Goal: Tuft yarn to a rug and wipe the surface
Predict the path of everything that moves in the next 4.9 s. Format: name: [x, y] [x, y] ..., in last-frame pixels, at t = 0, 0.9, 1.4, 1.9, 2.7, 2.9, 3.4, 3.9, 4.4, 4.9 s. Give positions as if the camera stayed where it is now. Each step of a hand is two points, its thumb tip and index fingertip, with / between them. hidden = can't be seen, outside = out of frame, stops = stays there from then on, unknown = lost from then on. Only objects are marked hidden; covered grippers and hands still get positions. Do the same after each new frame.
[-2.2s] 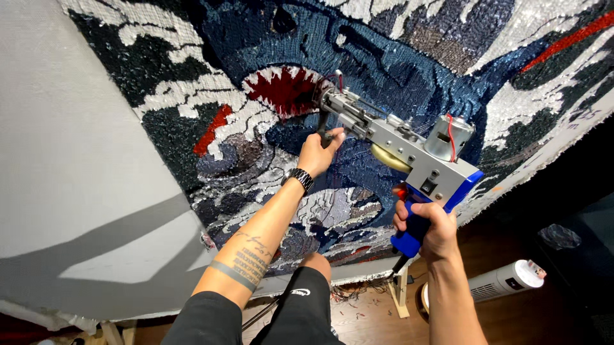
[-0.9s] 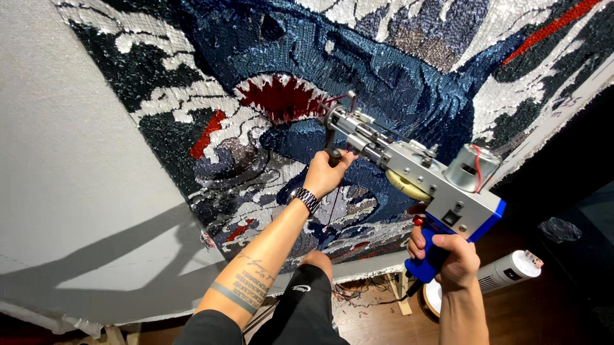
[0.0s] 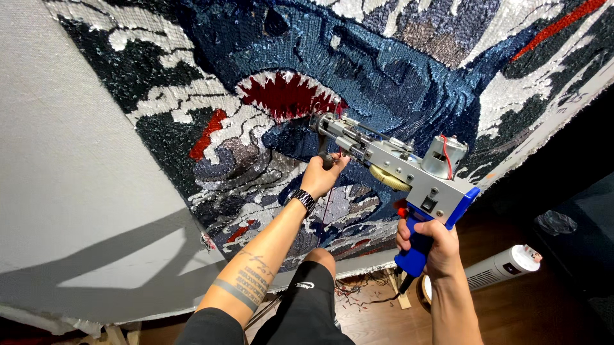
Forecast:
silver and blue tufting gun: [411, 174] [393, 160] [392, 158] [387, 159] [404, 172] [404, 172] [407, 174] [388, 160] [383, 155] [387, 152]
left hand: [347, 158]/[342, 159] [332, 147]/[329, 144] [325, 145]/[321, 144] [322, 144]/[318, 142] [337, 155]/[334, 152] [336, 153]/[334, 156] [335, 152]/[333, 155] [327, 146]/[324, 145] [322, 140]/[319, 137] [321, 135]/[318, 134]
right hand: [416, 227]/[407, 201] [393, 206]/[384, 201] [393, 198]/[374, 191] [382, 200]/[376, 195] [402, 220]/[402, 207] [405, 223]/[402, 203] [407, 228]/[408, 205] [383, 206]/[385, 205] [377, 198]/[375, 194] [382, 197]/[384, 198]

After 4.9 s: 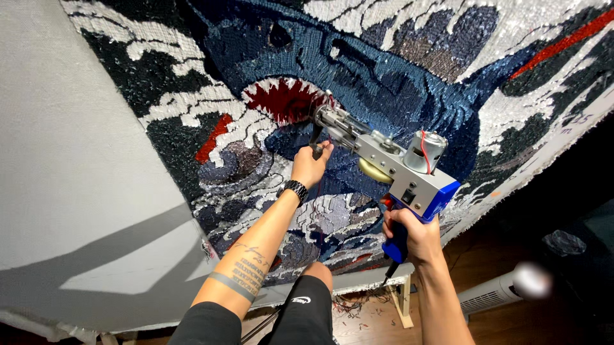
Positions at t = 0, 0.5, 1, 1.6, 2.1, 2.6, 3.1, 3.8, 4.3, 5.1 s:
silver and blue tufting gun: [394, 166] [401, 161] [429, 183] [415, 188] [405, 180] [386, 170] [393, 167] [403, 162] [436, 193] [416, 180]
left hand: [330, 147]/[327, 145] [337, 143]/[333, 138] [356, 153]/[354, 159] [350, 169]/[350, 177] [348, 166]/[343, 166] [335, 159]/[328, 154] [343, 151]/[332, 144] [348, 146]/[337, 138] [362, 162]/[360, 166] [353, 160]/[348, 162]
right hand: [388, 211]/[390, 212] [392, 206]/[397, 207] [431, 237]/[419, 213] [414, 241]/[415, 223] [399, 229]/[401, 223] [376, 209]/[370, 205] [383, 208]/[379, 203] [393, 208]/[390, 205] [433, 244]/[436, 227] [409, 227]/[411, 225]

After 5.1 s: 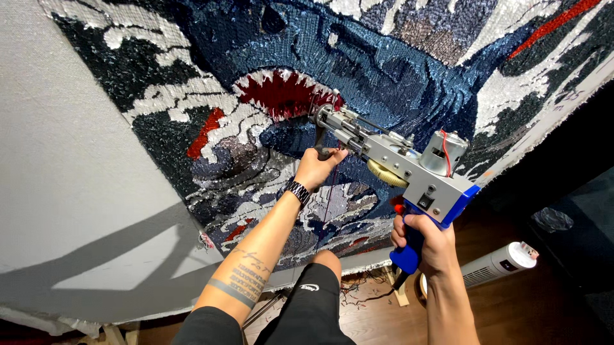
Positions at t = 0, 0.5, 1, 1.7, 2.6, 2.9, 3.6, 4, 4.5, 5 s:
silver and blue tufting gun: [409, 170] [390, 153] [391, 162] [390, 159] [433, 181] [434, 182] [404, 170] [390, 164] [388, 163] [393, 152]
left hand: [345, 151]/[339, 153] [338, 142]/[328, 139] [342, 144]/[333, 140] [330, 143]/[322, 138] [314, 119]/[306, 109] [307, 112]/[299, 110] [302, 113]/[300, 114] [300, 119]/[296, 119] [328, 152]/[324, 153] [321, 135]/[316, 154]
right hand: [404, 218]/[406, 216] [384, 197]/[377, 192] [387, 204]/[386, 209] [384, 204]/[374, 193] [440, 232]/[438, 205] [439, 234]/[435, 206] [403, 215]/[395, 205] [388, 212]/[382, 204] [382, 201]/[369, 195] [390, 195]/[377, 191]

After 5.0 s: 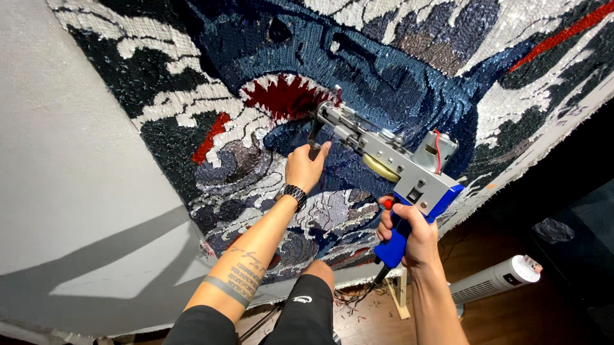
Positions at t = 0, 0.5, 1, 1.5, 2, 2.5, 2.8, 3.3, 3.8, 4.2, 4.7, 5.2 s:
silver and blue tufting gun: [397, 164] [405, 172] [434, 202] [422, 186] [420, 181] [395, 168] [389, 166] [397, 165] [401, 162] [402, 160] [422, 183] [425, 188]
left hand: [326, 145]/[320, 164] [348, 153]/[339, 145] [356, 162]/[356, 164] [353, 161]/[347, 170] [349, 163]/[351, 170] [347, 155]/[340, 153] [336, 150]/[327, 144] [339, 151]/[327, 139] [340, 151]/[327, 142] [341, 146]/[328, 138] [345, 152]/[347, 154] [349, 153]/[349, 157]
right hand: [394, 207]/[381, 202] [400, 213]/[392, 210] [434, 252]/[431, 245] [422, 236]/[417, 220] [419, 232]/[417, 221] [387, 206]/[386, 222] [380, 202]/[386, 212] [388, 207]/[377, 202] [397, 203]/[383, 198] [398, 200]/[382, 197] [420, 228]/[416, 226] [424, 234]/[422, 225]

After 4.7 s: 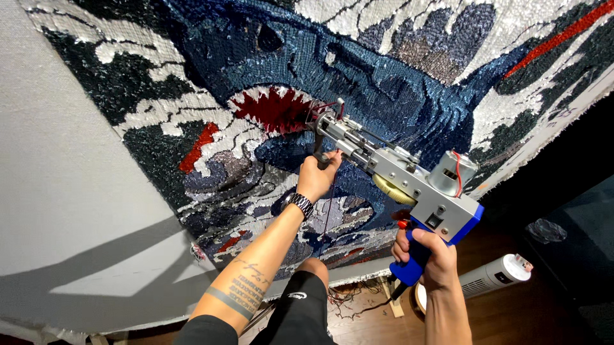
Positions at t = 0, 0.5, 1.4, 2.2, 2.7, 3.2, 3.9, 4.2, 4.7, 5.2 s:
silver and blue tufting gun: [415, 188] [419, 193] [389, 163] [394, 165] [398, 167] [447, 201] [386, 206] [319, 201] [260, 213] [249, 213]
left hand: [339, 156]/[340, 157] [342, 157]/[342, 161] [329, 148]/[322, 147] [326, 154]/[314, 145] [335, 151]/[324, 141] [357, 155]/[353, 160] [308, 199]/[312, 194] [256, 220]/[252, 216] [202, 245]/[208, 253] [195, 250]/[195, 255]
right hand: [414, 234]/[410, 231] [418, 241]/[416, 231] [380, 204]/[375, 207] [383, 209]/[372, 204] [389, 214]/[375, 205] [443, 251]/[431, 253] [415, 251]/[397, 234] [393, 184]/[358, 171] [288, 152]/[294, 110] [266, 159]/[252, 122]

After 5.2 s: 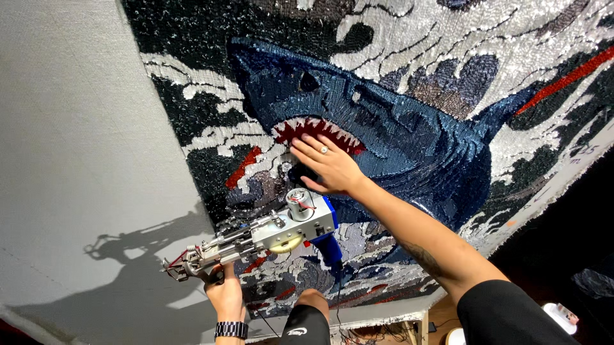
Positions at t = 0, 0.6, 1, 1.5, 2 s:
silver and blue tufting gun: [279, 232] [284, 228] [302, 228] [338, 218] [333, 215]
left hand: [229, 263]/[229, 268] [233, 257]/[236, 268] [250, 252]/[250, 266] [282, 236]/[279, 234] [289, 231]/[287, 240]
right hand: [299, 181]/[289, 149] [348, 166]/[344, 159] [342, 232]/[330, 230] [369, 223]/[367, 232] [355, 225]/[365, 240]

